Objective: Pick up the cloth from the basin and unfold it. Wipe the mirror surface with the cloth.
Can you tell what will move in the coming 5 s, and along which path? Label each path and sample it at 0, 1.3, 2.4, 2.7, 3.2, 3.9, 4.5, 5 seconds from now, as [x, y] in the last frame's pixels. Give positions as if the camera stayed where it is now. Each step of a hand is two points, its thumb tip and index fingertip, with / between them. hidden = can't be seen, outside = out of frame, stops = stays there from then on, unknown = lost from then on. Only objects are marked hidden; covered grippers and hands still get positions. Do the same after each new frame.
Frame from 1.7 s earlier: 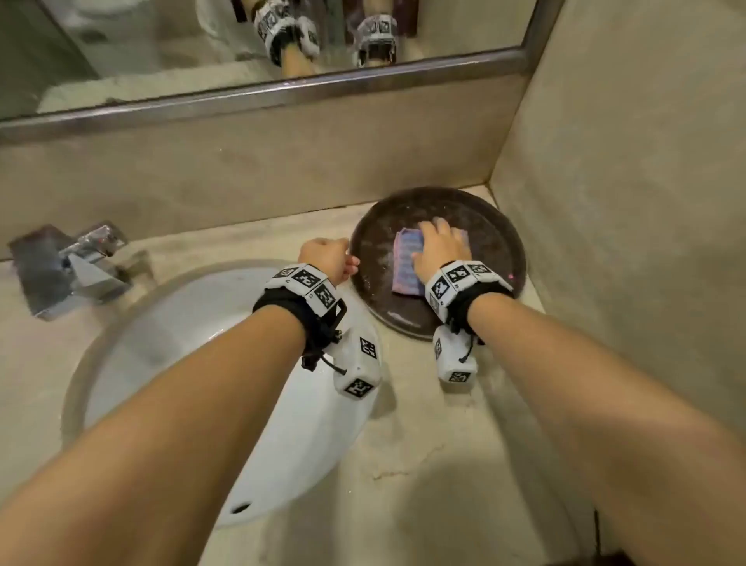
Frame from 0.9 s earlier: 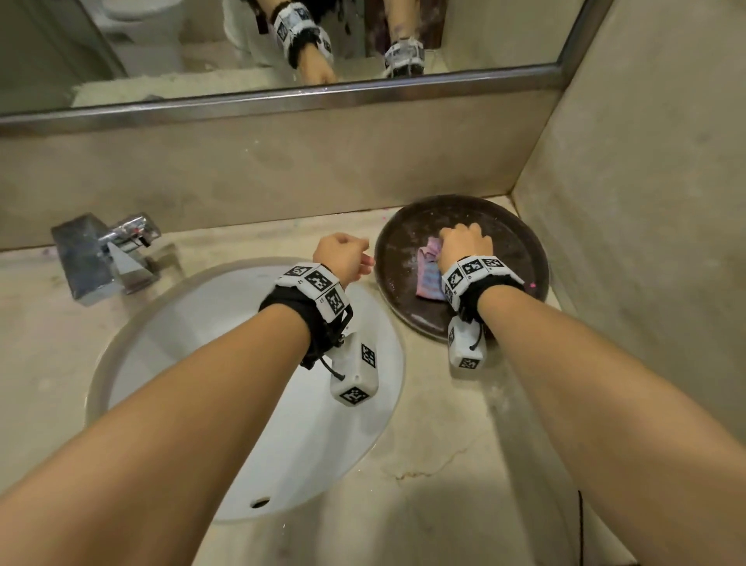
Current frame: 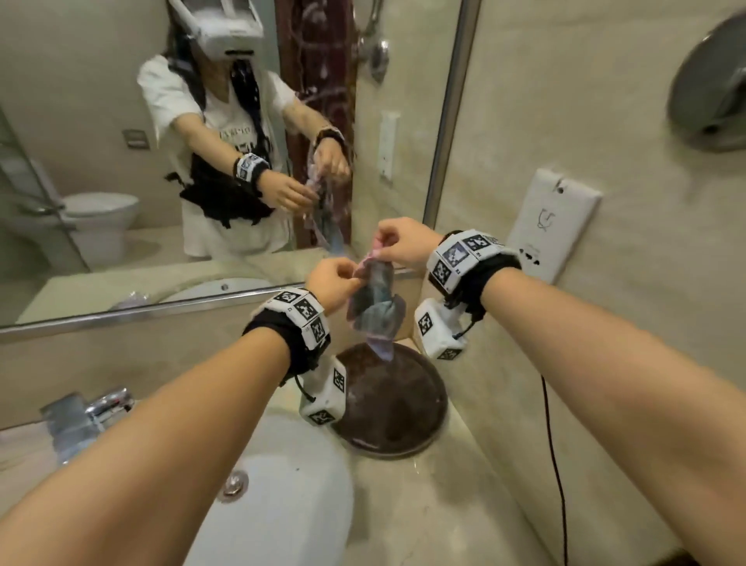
pink and blue striped cloth: [377, 306] [325, 149] outside outside outside outside outside outside
left hand: [363, 283]/[365, 280] [308, 46]/[303, 59] outside outside outside outside outside outside
right hand: [369, 255]/[375, 252] [320, 18]/[321, 35] outside outside outside outside outside outside

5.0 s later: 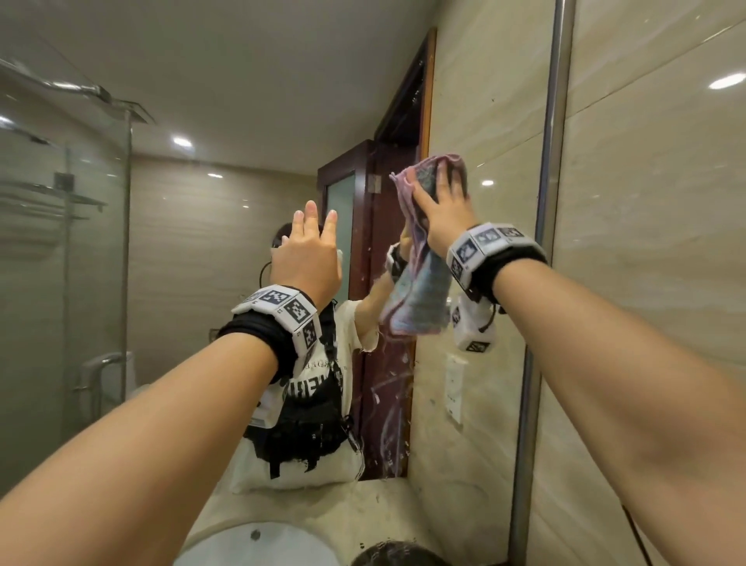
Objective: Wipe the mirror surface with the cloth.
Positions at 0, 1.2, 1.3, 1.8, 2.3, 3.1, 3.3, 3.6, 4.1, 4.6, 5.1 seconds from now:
pink and blue striped cloth: [424, 259] [417, 283] [414, 310] [462, 310] [461, 306] [462, 303] [432, 366] [471, 344] [383, 342] [368, 393] [421, 345]
left hand: [335, 246]/[330, 205] [359, 290]/[331, 214] [359, 291]/[331, 215] [371, 308]/[355, 240] [372, 345]/[350, 268] [371, 346]/[350, 268] [372, 347]/[351, 269] [372, 348]/[351, 268] [368, 354]/[342, 265] [346, 402]/[314, 325] [350, 389]/[327, 321]
right hand: [428, 233]/[410, 171] [392, 248]/[376, 198] [381, 276]/[365, 230] [448, 265]/[463, 218] [440, 257]/[451, 220] [443, 262]/[449, 215] [415, 328]/[413, 286] [464, 297]/[484, 257] [373, 321]/[368, 279] [380, 414]/[354, 379] [417, 312]/[429, 266]

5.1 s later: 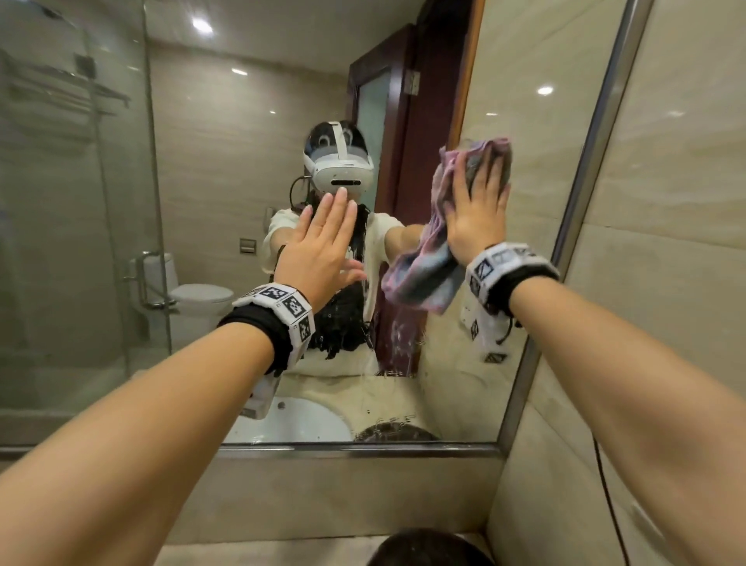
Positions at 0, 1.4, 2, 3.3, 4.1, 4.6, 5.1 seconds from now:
pink and blue striped cloth: [441, 239] [379, 370] [436, 358] [371, 441] [370, 474] [454, 469] [373, 481]
left hand: [365, 275]/[345, 206] [331, 335]/[315, 289] [356, 343]/[347, 296] [377, 401]/[368, 353] [364, 426]/[357, 381] [375, 430]/[370, 386] [341, 433]/[333, 388]
right hand: [440, 204]/[459, 153] [377, 375]/[363, 334] [462, 327]/[506, 316] [369, 467]/[365, 424] [367, 479]/[378, 434] [398, 459]/[423, 427] [383, 489]/[386, 444]

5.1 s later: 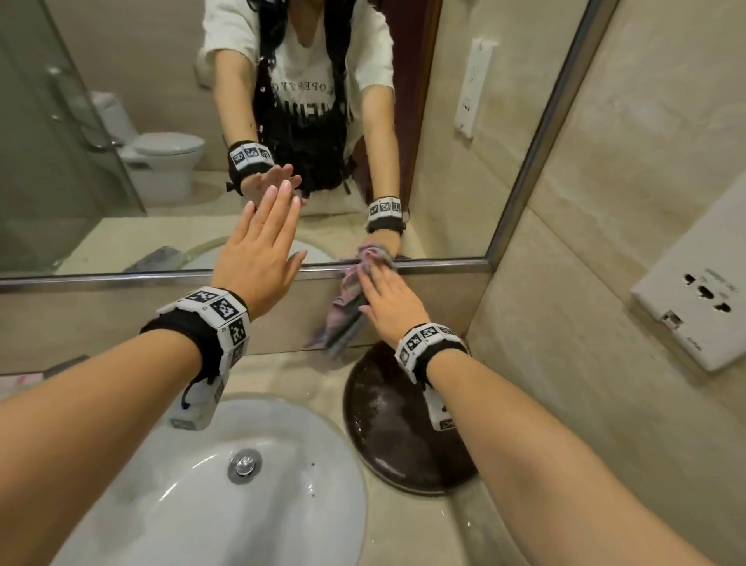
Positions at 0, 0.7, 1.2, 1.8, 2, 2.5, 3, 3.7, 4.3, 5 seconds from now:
pink and blue striped cloth: [351, 299] [325, 287] [336, 75] outside outside outside [300, 253] [260, 220] [175, 174] outside
left hand: [303, 247]/[289, 199] [274, 238]/[253, 191] [241, 56]/outside outside outside outside [197, 204]/[170, 149] [160, 194]/[127, 143] [96, 240]/[59, 201] outside
right hand: [361, 305]/[363, 264] [331, 296]/[315, 256] [321, 39]/outside outside outside outside [323, 294]/[299, 281] [270, 252]/[233, 214] [156, 162]/[124, 101] outside

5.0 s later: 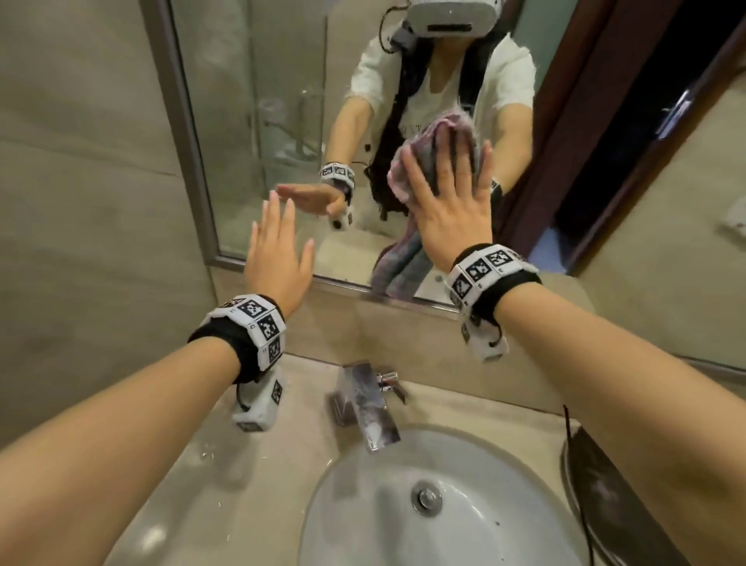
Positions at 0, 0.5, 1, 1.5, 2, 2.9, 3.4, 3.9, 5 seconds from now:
pink and blue striped cloth: [415, 216] [339, 285] [432, 196] outside outside outside outside outside outside
left hand: [309, 238]/[288, 198] [248, 287]/[230, 253] [176, 46]/outside unknown
right hand: [416, 194]/[411, 144] [346, 305]/[321, 271] [429, 176]/[412, 126] outside unknown

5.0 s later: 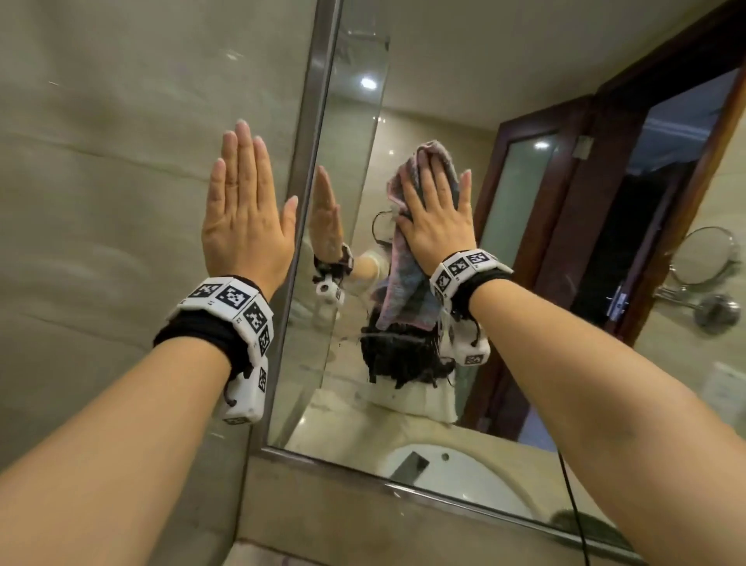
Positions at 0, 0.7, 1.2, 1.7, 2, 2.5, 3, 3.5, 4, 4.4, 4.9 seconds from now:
pink and blue striped cloth: [409, 251] [349, 304] [361, 337] [420, 352] [375, 364] [302, 411] [310, 460] [378, 357] [340, 443] [348, 466] [428, 354]
left hand: [292, 192]/[253, 132] [276, 286]/[250, 238] [279, 294]/[254, 246] [287, 296]/[255, 249] [288, 299]/[257, 252] [282, 344]/[253, 299] [272, 356]/[247, 319] [268, 385]/[245, 347] [265, 398]/[245, 360] [263, 400]/[246, 361] [275, 416]/[260, 379]
right hand: [399, 212]/[407, 165] [334, 271]/[337, 229] [345, 318]/[331, 282] [417, 328]/[428, 289] [365, 341]/[372, 300] [285, 410]/[279, 377] [298, 436]/[287, 405] [363, 329]/[354, 295] [327, 431]/[318, 400] [335, 452]/[316, 424] [415, 324]/[409, 288]

